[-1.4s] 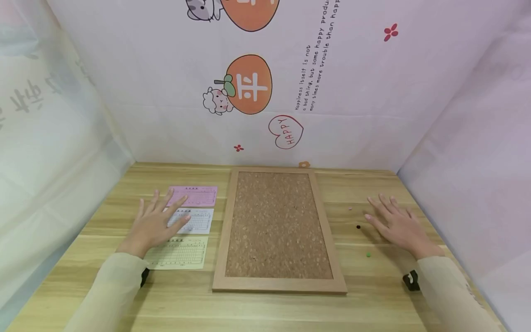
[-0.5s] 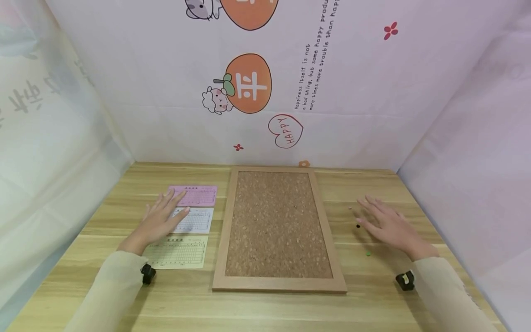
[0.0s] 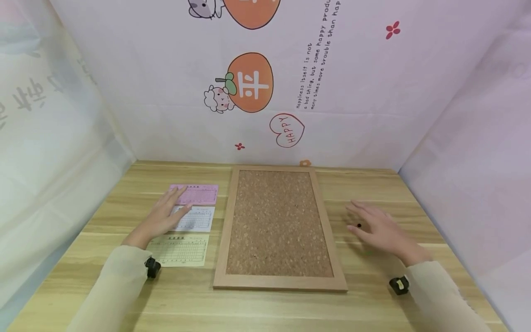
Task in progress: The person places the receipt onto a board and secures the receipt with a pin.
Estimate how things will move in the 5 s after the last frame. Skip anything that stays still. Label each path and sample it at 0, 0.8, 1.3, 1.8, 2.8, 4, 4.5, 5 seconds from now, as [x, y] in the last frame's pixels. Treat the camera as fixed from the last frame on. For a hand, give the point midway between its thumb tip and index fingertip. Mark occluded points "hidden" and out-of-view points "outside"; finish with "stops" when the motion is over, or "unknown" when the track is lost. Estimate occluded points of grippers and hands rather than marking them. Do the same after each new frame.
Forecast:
left hand: [193, 196] [190, 194] [190, 188] [189, 184] [182, 186] [179, 193] stops
right hand: [352, 217] [335, 229] [331, 233] stops

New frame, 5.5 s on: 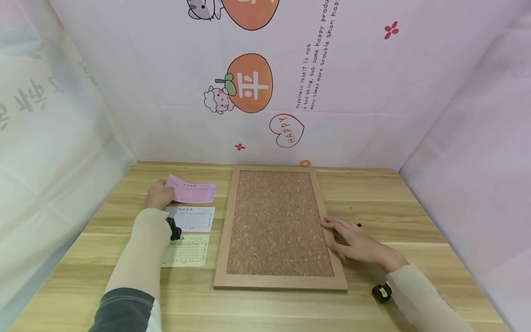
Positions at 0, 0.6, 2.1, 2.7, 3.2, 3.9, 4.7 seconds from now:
pink receipt: [191, 191] [190, 187] [198, 177] [211, 177] [220, 178] [234, 178] [248, 181]
left hand: [174, 185] [172, 178] [180, 172] [192, 173] [201, 174] [216, 174] [231, 176]

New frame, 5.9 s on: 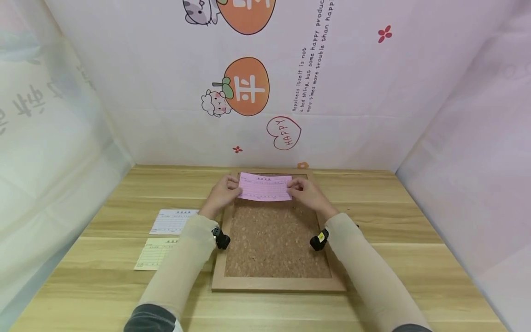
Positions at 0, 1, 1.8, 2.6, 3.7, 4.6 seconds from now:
pink receipt: [265, 187] [274, 190] [274, 193] stops
left hand: [245, 186] [255, 193] stops
right hand: [293, 189] [302, 193] stops

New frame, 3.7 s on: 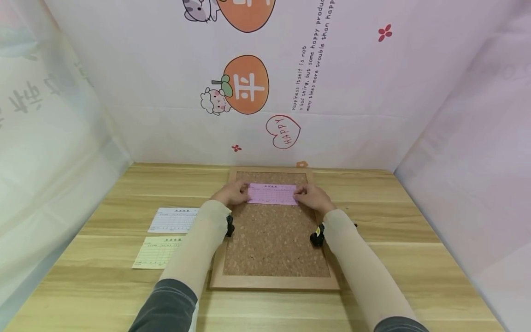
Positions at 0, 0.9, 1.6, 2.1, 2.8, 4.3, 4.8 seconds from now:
right hand: [300, 195] [302, 193] [316, 190] [335, 190] [355, 204] [352, 209] [351, 207]

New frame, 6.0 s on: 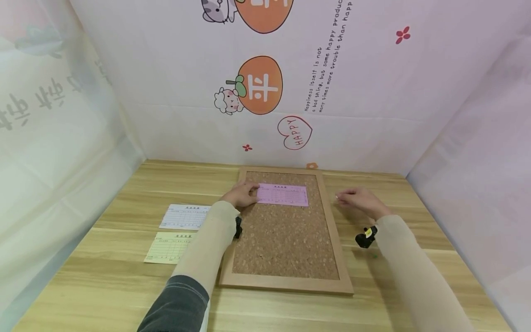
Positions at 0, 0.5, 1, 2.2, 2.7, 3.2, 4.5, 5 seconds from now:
small pale push pin: [337, 197] [326, 192] [312, 188] [285, 185] [281, 185] stops
right hand: [344, 195] [332, 190] [317, 186] [291, 183] [286, 183] [286, 183] [286, 186] [288, 187]

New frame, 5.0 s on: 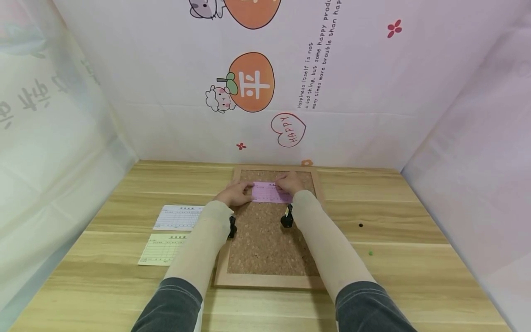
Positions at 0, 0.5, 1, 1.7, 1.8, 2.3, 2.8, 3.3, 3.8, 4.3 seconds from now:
right hand: [282, 185] [285, 185] [283, 186] [280, 183] [280, 183] [289, 183] [300, 185] [309, 191] [320, 195] [322, 195]

